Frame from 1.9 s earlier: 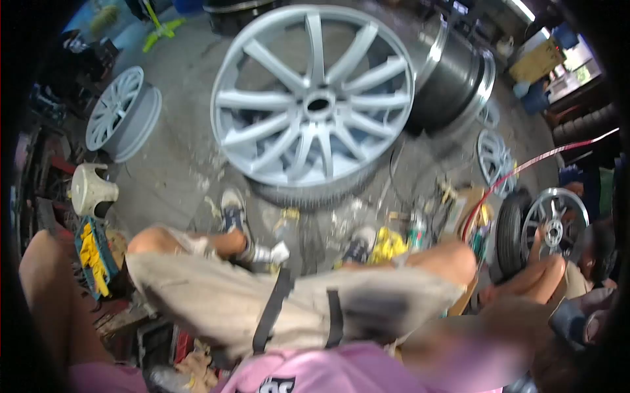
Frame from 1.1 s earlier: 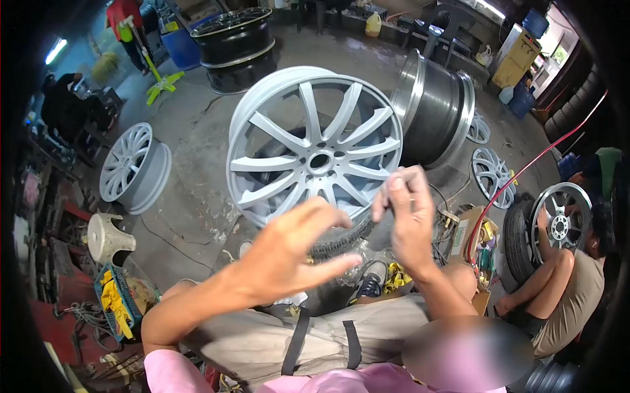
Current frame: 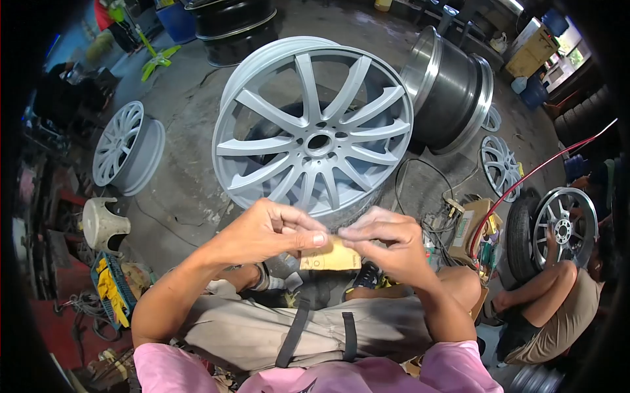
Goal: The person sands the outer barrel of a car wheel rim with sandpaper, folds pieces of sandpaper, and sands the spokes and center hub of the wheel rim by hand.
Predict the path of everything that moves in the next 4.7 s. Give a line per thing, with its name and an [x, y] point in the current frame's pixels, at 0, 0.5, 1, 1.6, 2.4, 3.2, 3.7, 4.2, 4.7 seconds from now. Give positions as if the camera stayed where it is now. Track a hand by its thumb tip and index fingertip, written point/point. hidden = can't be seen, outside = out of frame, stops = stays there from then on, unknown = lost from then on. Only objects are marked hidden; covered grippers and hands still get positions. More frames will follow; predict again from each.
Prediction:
yellow-backed gray sandpaper sheet: [331, 254] [331, 261] [329, 266] [331, 265] [329, 262] [335, 252] [332, 247] [320, 244] [326, 248]
left hand: [318, 237]/[323, 233] [324, 246]/[329, 240] [319, 252]/[322, 252] [324, 253]/[329, 244] [326, 251]/[326, 254] [323, 241]/[325, 249] [324, 243]/[326, 253] [321, 248]/[321, 246] [317, 252]/[318, 258]
right hand: [354, 243]/[344, 234] [351, 246]/[341, 238] [351, 254]/[342, 247] [344, 250]/[339, 239] [343, 250]/[338, 239] [343, 245]/[338, 233] [344, 246]/[339, 233] [339, 250]/[334, 238] [343, 269]/[327, 247]

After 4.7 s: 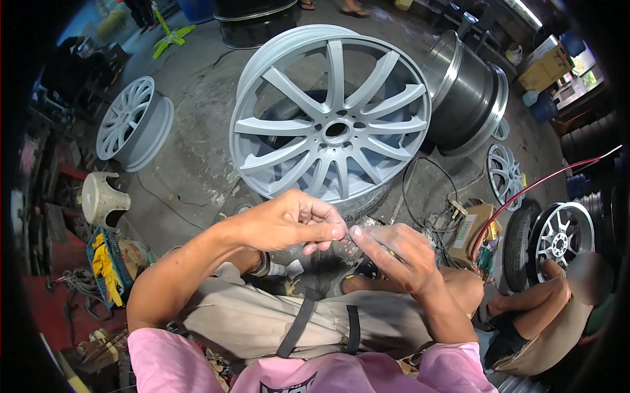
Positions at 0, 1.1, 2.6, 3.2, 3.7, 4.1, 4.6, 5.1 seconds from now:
yellow-backed gray sandpaper sheet: [348, 232] [335, 155] [335, 156] [366, 148] [360, 147] [356, 146] [356, 142] [354, 140]
left hand: [341, 235]/[339, 243] [278, 162]/[269, 159] [267, 167]/[258, 165] [279, 172]/[269, 169] [277, 177]/[268, 173] [270, 181]/[262, 177] [268, 183]/[260, 179] [278, 185]/[270, 181]
right hand: [363, 255]/[353, 230] [336, 160]/[338, 155] [334, 159]/[344, 164] [366, 150]/[368, 154] [362, 150]/[364, 146] [358, 149]/[360, 146] [355, 144]/[359, 141] [356, 142]/[358, 140]

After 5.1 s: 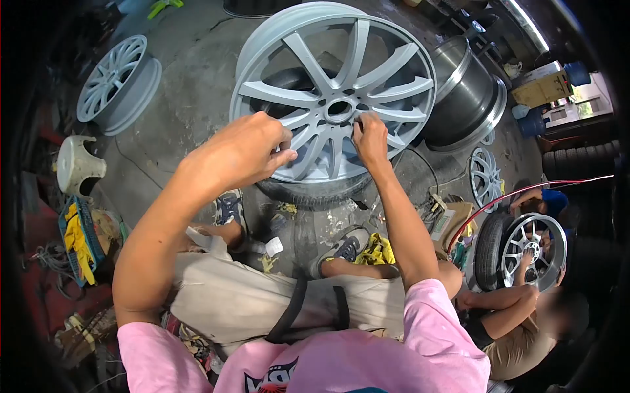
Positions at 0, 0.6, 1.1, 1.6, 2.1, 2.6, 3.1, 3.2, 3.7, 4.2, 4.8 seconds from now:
yellow-backed gray sandpaper sheet: [356, 122] [357, 128] [362, 143] [322, 134] [319, 125] [316, 117] [322, 123] [318, 117] [324, 123] [338, 111] [334, 107]
left hand: [289, 155]/[277, 151] [282, 156]/[270, 152] [286, 156]/[275, 150] [276, 157]/[266, 152] [275, 159]/[266, 154] [277, 160]/[268, 154] [280, 157]/[271, 151] [280, 159]/[271, 153] [268, 159]/[261, 153] [273, 159]/[263, 154] [273, 161]/[265, 155]
right hand: [358, 124]/[360, 122] [360, 133]/[363, 130] [366, 141]/[364, 141] [327, 136]/[325, 137] [322, 129]/[321, 132] [318, 115]/[315, 123] [321, 121]/[316, 126] [320, 116]/[316, 121] [325, 124]/[326, 129] [345, 115]/[341, 118] [337, 109]/[336, 110]

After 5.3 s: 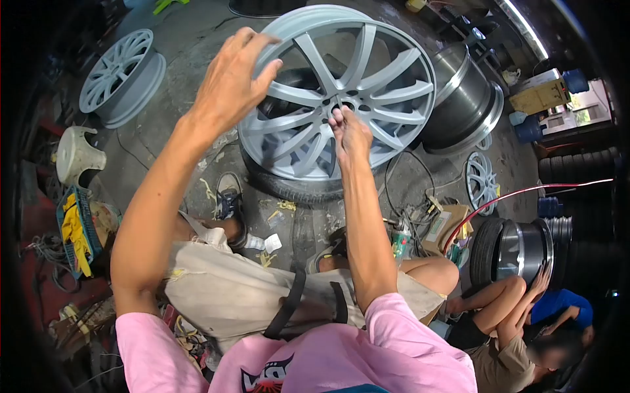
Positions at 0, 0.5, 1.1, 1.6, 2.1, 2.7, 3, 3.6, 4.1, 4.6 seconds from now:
gray primed multi-spoke wheel rim: [340, 101] [341, 100] [340, 103] [339, 101] [333, 85] [332, 86] [331, 88] stops
yellow-backed gray sandpaper sheet: [340, 104] [333, 97] [378, 123] [370, 102] [366, 75] [363, 73] [346, 73] [356, 75] [354, 76] hidden
left hand: [279, 65]/[277, 45] [278, 59]/[279, 42] [279, 60]/[271, 47] [284, 49]/[273, 41] [280, 25]/[273, 23] [278, 27]/[272, 24] stops
right hand: [342, 101]/[340, 103] [343, 94]/[338, 98] [379, 122]/[378, 125] [376, 114]/[377, 112] [375, 84]/[374, 81] [370, 85]/[370, 83] [358, 83]/[356, 79] [361, 83]/[359, 80] [357, 83]/[359, 80] [286, 238]/[282, 237]

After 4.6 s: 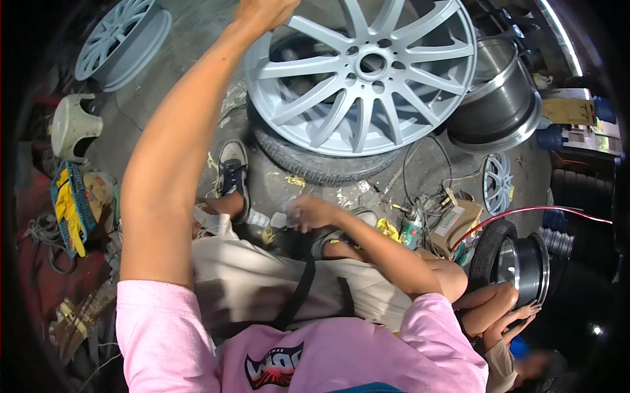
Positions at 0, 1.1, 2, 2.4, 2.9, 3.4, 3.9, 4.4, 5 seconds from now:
gray primed multi-spoke wheel rim: [366, 63] [381, 73] [369, 74] stops
left hand: outside outside [334, 122]/[344, 94] [355, 127]/[345, 130] [355, 132]/[350, 126] [369, 123]/[365, 124] [355, 127]/[352, 95] [353, 116]/[347, 102] [372, 150]/[359, 140]
right hand: [293, 223]/[289, 221] [295, 204]/[302, 193] [302, 202]/[307, 197] [313, 193]/[315, 189] [318, 193]/[320, 194] [312, 192]/[313, 191] [312, 197]/[313, 194] [310, 197]/[313, 195] [335, 163]/[329, 165]

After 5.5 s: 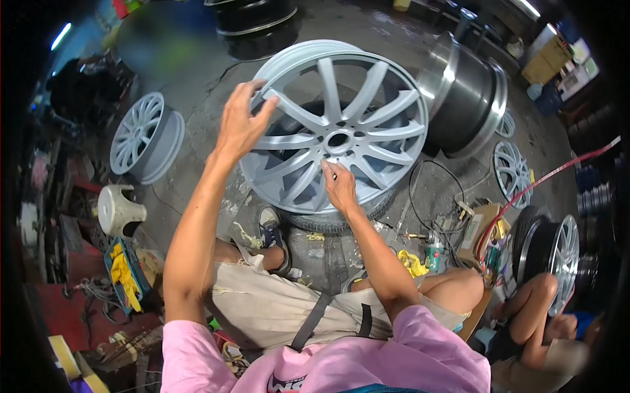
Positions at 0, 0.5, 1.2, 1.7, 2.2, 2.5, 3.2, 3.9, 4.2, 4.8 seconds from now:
small folded yellow sandpaper piece: [332, 161] [325, 158] [326, 163] [326, 173] [330, 173] [326, 176] [326, 160] [318, 144] stops
right hand: [326, 165]/[324, 164] [329, 157]/[322, 165] [330, 169]/[334, 172] [328, 176]/[326, 171] [332, 170]/[332, 172] [329, 176]/[327, 172] [327, 168]/[327, 160] [322, 145]/[316, 153] [317, 142]/[310, 150] [327, 137]/[322, 139]

